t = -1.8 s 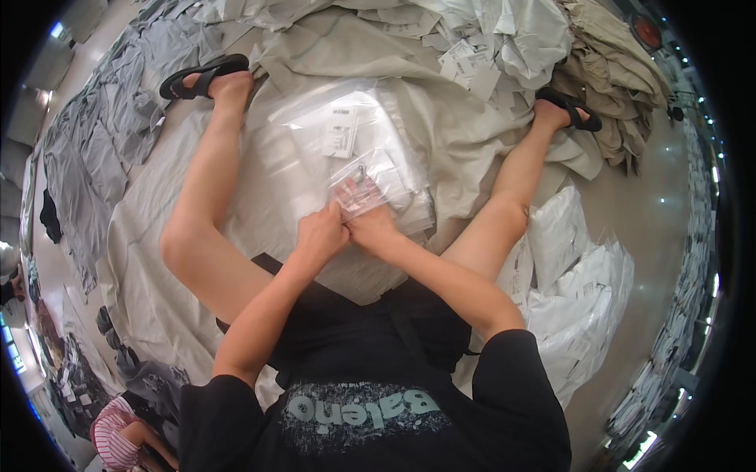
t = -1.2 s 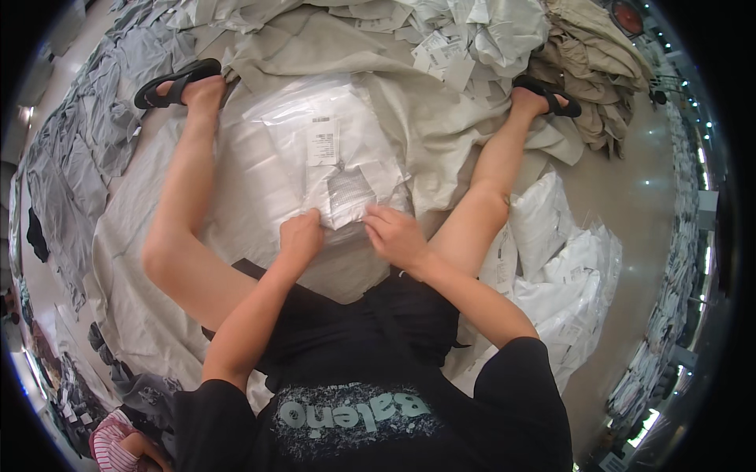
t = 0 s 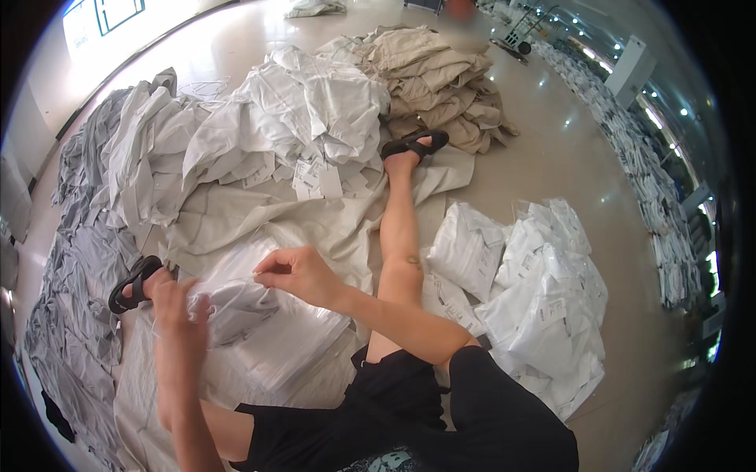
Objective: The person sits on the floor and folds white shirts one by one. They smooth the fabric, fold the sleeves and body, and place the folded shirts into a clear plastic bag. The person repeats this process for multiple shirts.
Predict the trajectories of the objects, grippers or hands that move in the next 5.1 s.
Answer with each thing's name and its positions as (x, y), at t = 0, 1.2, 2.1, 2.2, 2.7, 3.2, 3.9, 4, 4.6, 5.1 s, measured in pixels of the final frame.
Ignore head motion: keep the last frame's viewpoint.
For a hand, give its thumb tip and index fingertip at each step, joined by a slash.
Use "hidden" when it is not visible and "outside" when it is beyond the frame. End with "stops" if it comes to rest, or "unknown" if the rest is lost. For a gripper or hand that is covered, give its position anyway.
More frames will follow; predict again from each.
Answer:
folded white shirt in clear plastic bag: (242, 301) (243, 297) (263, 310) (256, 305) (508, 241) (479, 266) stops
white long-sleeved shirt with oval logo: hidden hidden hidden hidden hidden (312, 115) (237, 127) (227, 155) (237, 298) (206, 266)
left hand: (199, 297)/(193, 285) (207, 357)/(206, 360) (239, 306)/(247, 307) (220, 305)/(229, 300) (243, 295)/(248, 297) (250, 321)/(255, 324) (273, 168)/(259, 176) (227, 176)/(216, 175) (169, 249)/(163, 250) (101, 277)/(109, 286)
right hand: (263, 278)/(257, 273) (290, 238)/(286, 248) (277, 291)/(298, 257) (284, 293)/(296, 275) (519, 280)/(509, 255) (366, 137)/(367, 144) (250, 61)/(247, 68) (227, 80)/(226, 88) (273, 224)/(275, 210) (250, 152)/(245, 159)

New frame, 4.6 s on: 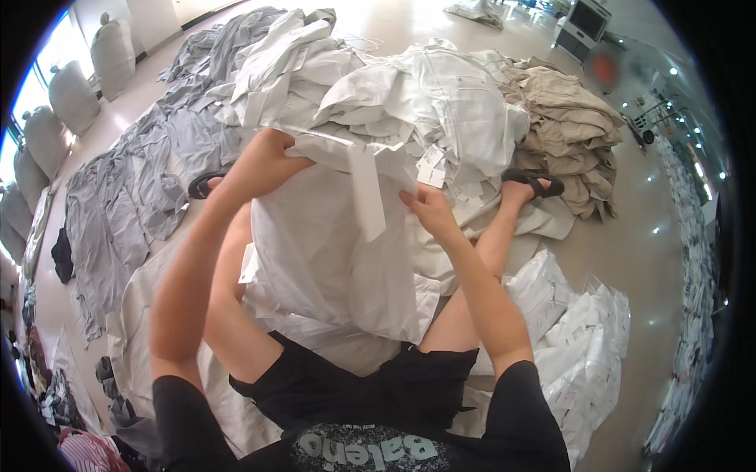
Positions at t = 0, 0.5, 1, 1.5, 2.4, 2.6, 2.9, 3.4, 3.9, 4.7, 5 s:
white long-sleeved shirt with oval logo: (337, 236) (336, 192) (346, 213) (355, 232) (347, 242) (342, 239) (359, 238) (361, 241) (361, 244) (368, 240) (367, 241)
left hand: (316, 159)/(303, 158) (228, 148)/(227, 161) (215, 143)/(205, 151) (284, 263)/(276, 251) (218, 268)/(227, 254) (195, 246)/(206, 232) (306, 211)/(321, 193) (313, 315)/(296, 303) (312, 306)/(299, 298) (334, 243)/(327, 219) (316, 211)/(312, 197)
right hand: (406, 189)/(411, 178) (437, 118)/(424, 122) (495, 118)/(478, 117) (406, 227)/(404, 205) (316, 212)/(308, 193) (289, 220)/(287, 201) (292, 225)/(291, 215) (392, 264)/(407, 257) (351, 176)/(347, 183) (437, 162)/(425, 161) (378, 251)/(366, 250)

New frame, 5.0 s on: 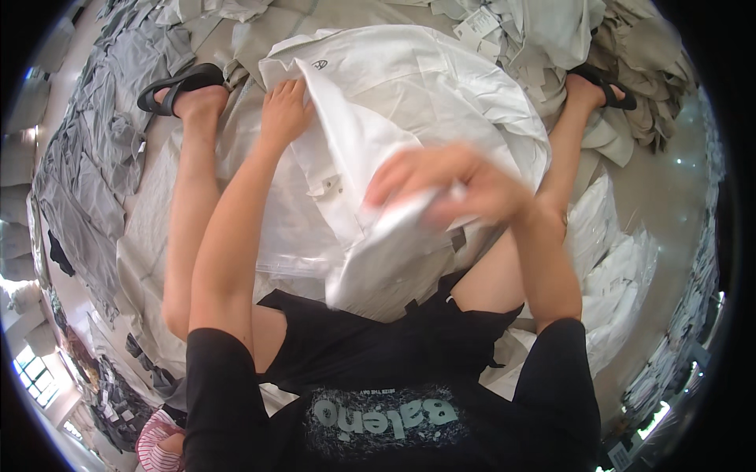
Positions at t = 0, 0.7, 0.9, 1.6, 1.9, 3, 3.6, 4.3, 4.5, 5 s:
white long-sleeved shirt with oval logo: (396, 153) (397, 153) (399, 148) (352, 172) (360, 172) (344, 182) (351, 197) (347, 194) (340, 179) (344, 168)
left hand: (313, 99)/(305, 80) (304, 84)/(290, 69) (388, 137)/(377, 104) (297, 141)/(297, 145) (321, 117)/(321, 121) (347, 289)/(336, 284) (343, 294)/(335, 288) (367, 215)/(358, 181) (369, 198)/(359, 165) (384, 206)/(381, 175)
right hand: (422, 217)/(401, 215) (414, 196)/(409, 163) (527, 123)/(545, 100) (420, 178)/(418, 157) (427, 184)/(436, 159) (356, 113)/(348, 90) (425, 238)/(417, 224) (387, 176)/(364, 158) (357, 134)/(352, 114) (341, 43)/(360, 53)

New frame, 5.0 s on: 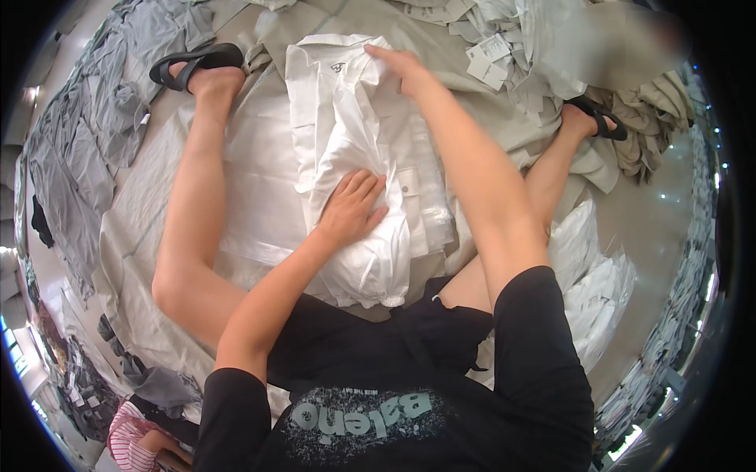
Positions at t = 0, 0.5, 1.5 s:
white long-sleeved shirt with oval logo: (351, 165) (352, 215) (346, 233)
left hand: (384, 207)/(384, 177) (368, 198)/(369, 180) (336, 213)/(328, 181)
right hand: (364, 47)/(377, 60) (442, 246)/(405, 250) (341, 225)/(340, 193)

